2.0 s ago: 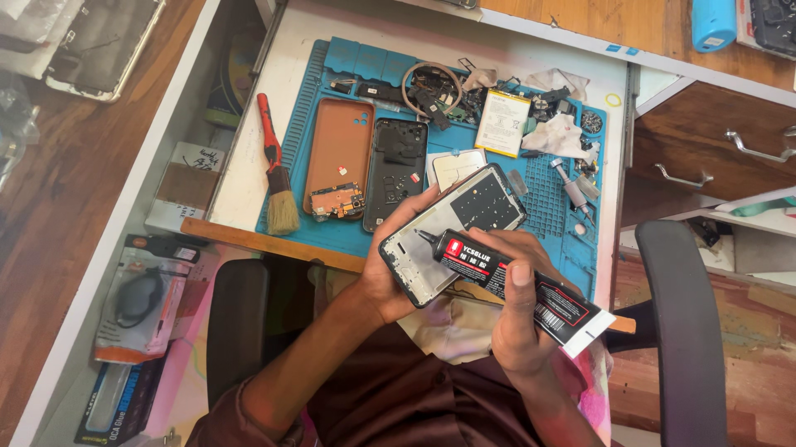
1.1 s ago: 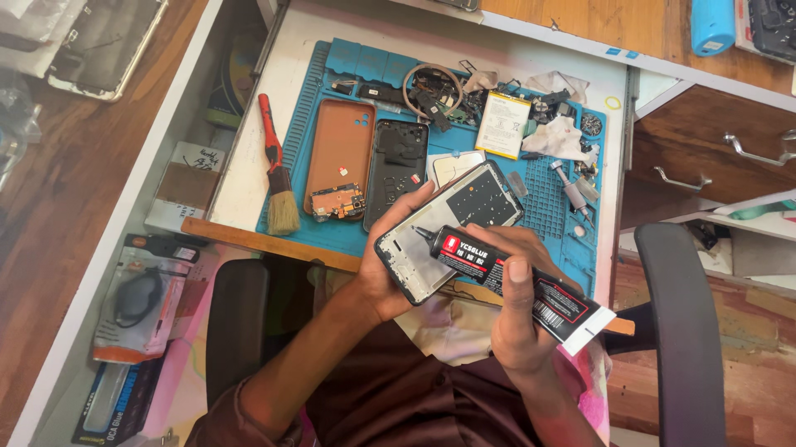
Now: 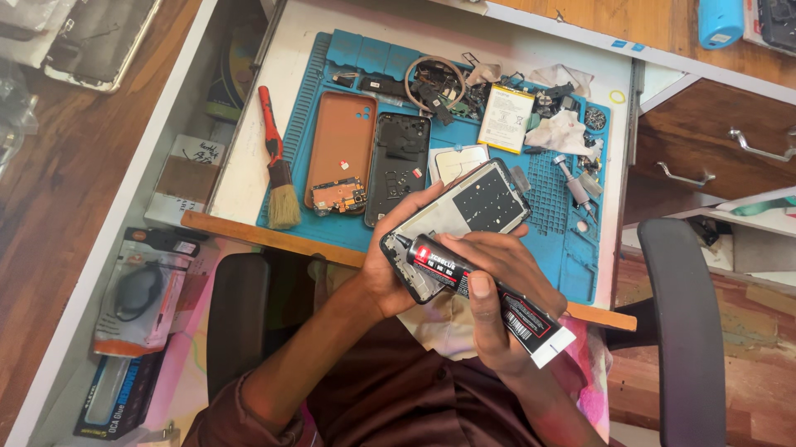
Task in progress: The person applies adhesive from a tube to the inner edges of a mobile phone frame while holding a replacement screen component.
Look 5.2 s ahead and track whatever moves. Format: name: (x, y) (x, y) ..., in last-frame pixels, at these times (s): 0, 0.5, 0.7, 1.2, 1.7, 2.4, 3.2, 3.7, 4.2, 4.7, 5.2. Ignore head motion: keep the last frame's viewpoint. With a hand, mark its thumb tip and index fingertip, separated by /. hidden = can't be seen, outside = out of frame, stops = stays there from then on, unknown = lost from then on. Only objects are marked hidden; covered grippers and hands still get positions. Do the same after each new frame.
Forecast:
black and red glue tube: (485, 292) (487, 290) (492, 287) (493, 287) (493, 287) (498, 283) (504, 280) (501, 281) (503, 280) (504, 280) (509, 277)
right hand: (472, 271)/(451, 242) (476, 268)/(459, 237) (480, 264)/(463, 234) (481, 264)/(465, 232) (481, 262)/(465, 232) (488, 259)/(471, 228) (492, 251)/(477, 221) (491, 252)/(476, 224) (492, 252)/(478, 222) (494, 253)/(479, 224) (500, 250)/(484, 221)

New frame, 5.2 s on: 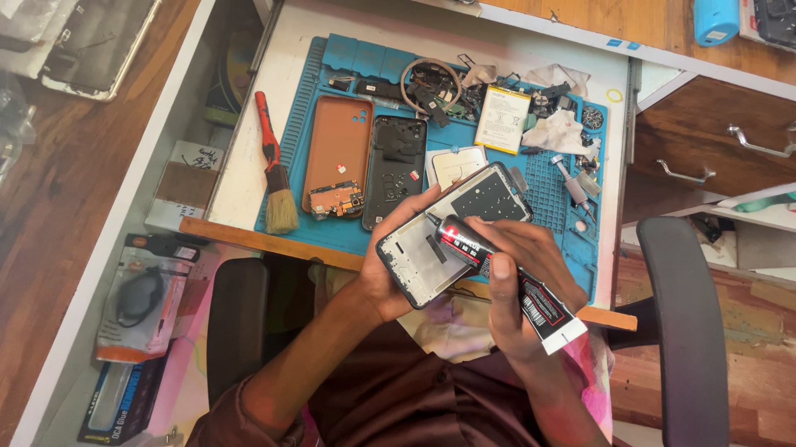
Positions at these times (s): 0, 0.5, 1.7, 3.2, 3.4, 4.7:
black and red glue tube: (505, 277) (505, 277) (510, 273) (504, 278) (515, 273) (520, 267)
right hand: (496, 250)/(480, 222) (496, 251)/(480, 222) (503, 245)/(488, 217) (496, 252)/(482, 223) (505, 247)/(493, 218) (516, 240)/(503, 212)

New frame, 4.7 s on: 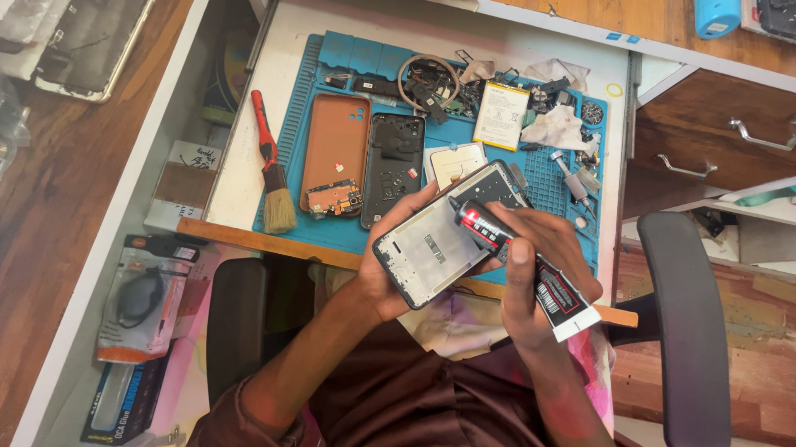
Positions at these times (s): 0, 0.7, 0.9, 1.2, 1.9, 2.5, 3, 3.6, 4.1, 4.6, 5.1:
phone frame with silver and black plate: (451, 232) (452, 232) (453, 234) (452, 234) (452, 234) (453, 233) (453, 235) (452, 235) (453, 240) (431, 237) (427, 238)
black and red glue tube: (520, 264) (520, 266) (513, 271) (517, 267) (523, 263) (523, 261) (518, 265) (524, 262) (629, 234) (604, 240) (577, 241)
left hand: (426, 185)/(477, 183) (423, 188)/(476, 184) (425, 182)/(478, 179) (424, 187)/(477, 182) (427, 185)/(480, 189) (427, 185)/(480, 186) (428, 188)/(478, 183) (428, 187)/(489, 191) (434, 193)/(499, 200) (420, 182)/(486, 161) (415, 182)/(475, 149)
right hand: (515, 237)/(502, 209) (514, 238)/(501, 210) (506, 243)/(495, 215) (511, 240)/(499, 211) (517, 235)/(506, 208) (514, 233)/(509, 205) (511, 238)/(507, 210) (518, 233)/(512, 206) (655, 217)/(615, 191) (629, 219)/(603, 193) (595, 221)/(557, 191)

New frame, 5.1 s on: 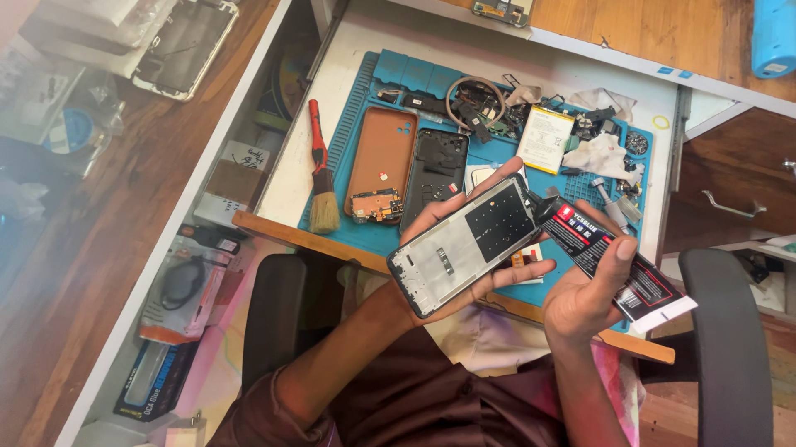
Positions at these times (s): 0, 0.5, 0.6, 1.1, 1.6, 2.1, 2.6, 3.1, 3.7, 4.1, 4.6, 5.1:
black and red glue tube: (612, 262) (620, 253) (617, 254) (612, 274) (614, 272) (614, 272) (613, 270) (612, 269) (578, 268) (568, 271) (561, 270) (560, 270)
left hand: (457, 192)/(516, 166) (462, 193)/(511, 166) (462, 191)/(510, 167) (467, 195)/(518, 170) (472, 195)/(520, 171) (471, 199)/(525, 173) (473, 199)/(523, 173) (477, 202)/(527, 175) (469, 197)/(522, 173) stops
right hand: (633, 243)/(594, 212) (639, 238)/(603, 209) (633, 240)/(597, 212) (632, 266)/(596, 221) (634, 271)/(607, 227) (635, 268)/(608, 224) (633, 265)/(603, 221) (627, 262)/(602, 219) (584, 251)/(561, 214) (569, 254)/(545, 221) (563, 254)/(539, 222) (562, 255)/(540, 222)

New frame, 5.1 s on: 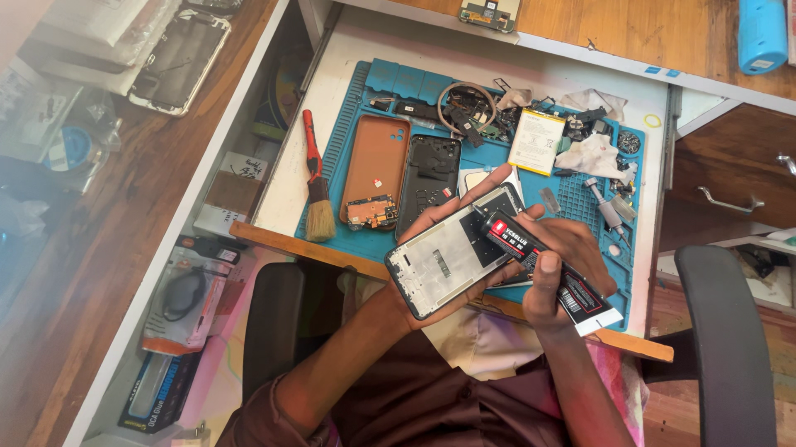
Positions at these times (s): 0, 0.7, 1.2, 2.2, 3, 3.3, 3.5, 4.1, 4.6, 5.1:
black and red glue tube: (547, 268) (547, 268) (551, 267) (550, 263) (549, 266) (554, 262) (553, 260) (556, 260) (559, 258) (566, 254)
right hand: (548, 252)/(526, 221) (543, 248)/(527, 219) (551, 243)/(532, 217) (553, 238)/(534, 215) (551, 242)/(532, 218) (555, 238)/(537, 214) (555, 237)/(539, 214) (558, 236)/(540, 212) (562, 236)/(545, 211) (571, 228)/(554, 205)

